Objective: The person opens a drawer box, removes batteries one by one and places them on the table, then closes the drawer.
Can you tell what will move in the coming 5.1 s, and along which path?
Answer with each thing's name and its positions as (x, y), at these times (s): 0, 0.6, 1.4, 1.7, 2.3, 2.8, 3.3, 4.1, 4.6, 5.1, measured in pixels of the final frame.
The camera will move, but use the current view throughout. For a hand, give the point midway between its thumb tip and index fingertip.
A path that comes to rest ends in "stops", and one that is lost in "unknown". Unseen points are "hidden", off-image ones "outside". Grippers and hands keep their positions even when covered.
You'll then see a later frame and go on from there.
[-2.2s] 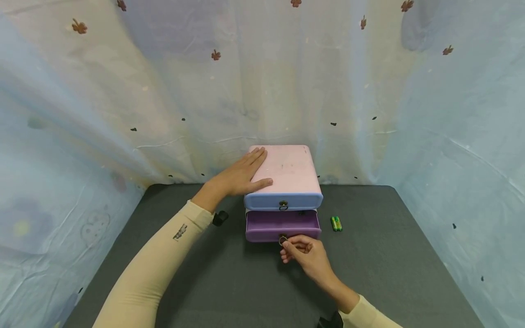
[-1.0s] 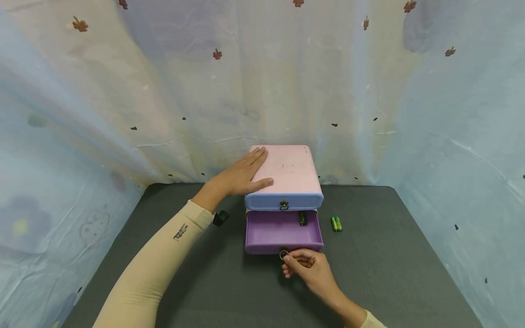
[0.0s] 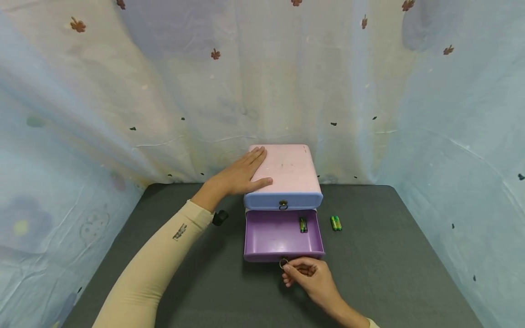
right hand: (282, 271) (283, 276) (283, 281) (283, 283) (283, 286) (283, 287) (282, 288) (283, 288) (287, 291) (287, 293)

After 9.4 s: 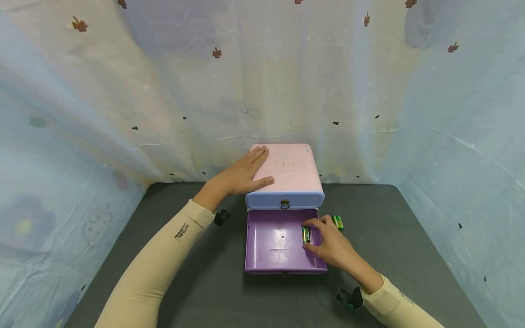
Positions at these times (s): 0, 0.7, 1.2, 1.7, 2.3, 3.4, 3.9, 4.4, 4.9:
green battery: (304, 234) (304, 236) (304, 236) (307, 233) (313, 230) (331, 233) (335, 237) (341, 238) (346, 241)
right hand: (301, 237) (300, 238) (300, 238) (302, 236) (309, 233) (326, 236) (331, 239) (338, 240) (342, 243)

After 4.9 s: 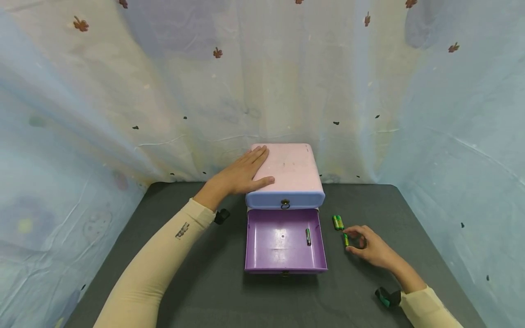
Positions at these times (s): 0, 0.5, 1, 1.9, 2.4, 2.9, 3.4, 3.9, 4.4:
right hand: (342, 243) (342, 243) (342, 243) (339, 234) (333, 232) (325, 232) (317, 236) (311, 237) (307, 237)

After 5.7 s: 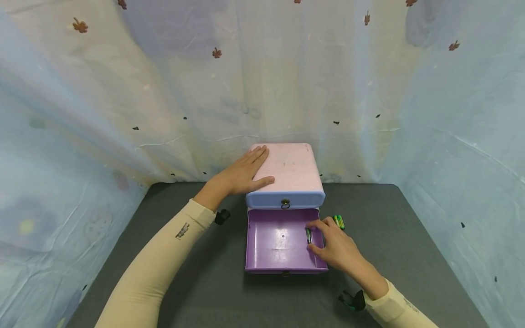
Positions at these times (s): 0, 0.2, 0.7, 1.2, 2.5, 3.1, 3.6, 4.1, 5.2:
green battery: (309, 236) (309, 236) (309, 237) (309, 236) (322, 231) (334, 229) (341, 232) (342, 233) (343, 240)
right hand: (305, 238) (305, 239) (305, 240) (305, 239) (318, 234) (330, 232) (338, 233) (339, 235) (340, 242)

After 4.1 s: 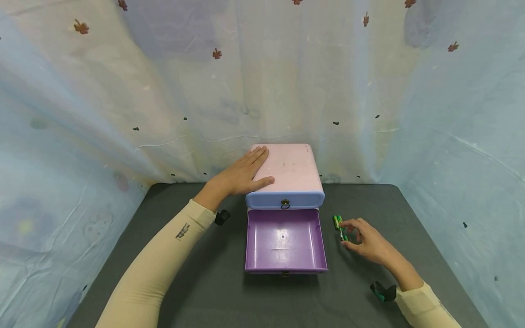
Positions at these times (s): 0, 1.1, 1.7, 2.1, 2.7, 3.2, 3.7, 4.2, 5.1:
right hand: (339, 236) (339, 242) (339, 243) (340, 243) (339, 236) (335, 234) (329, 236) (322, 248) (303, 281)

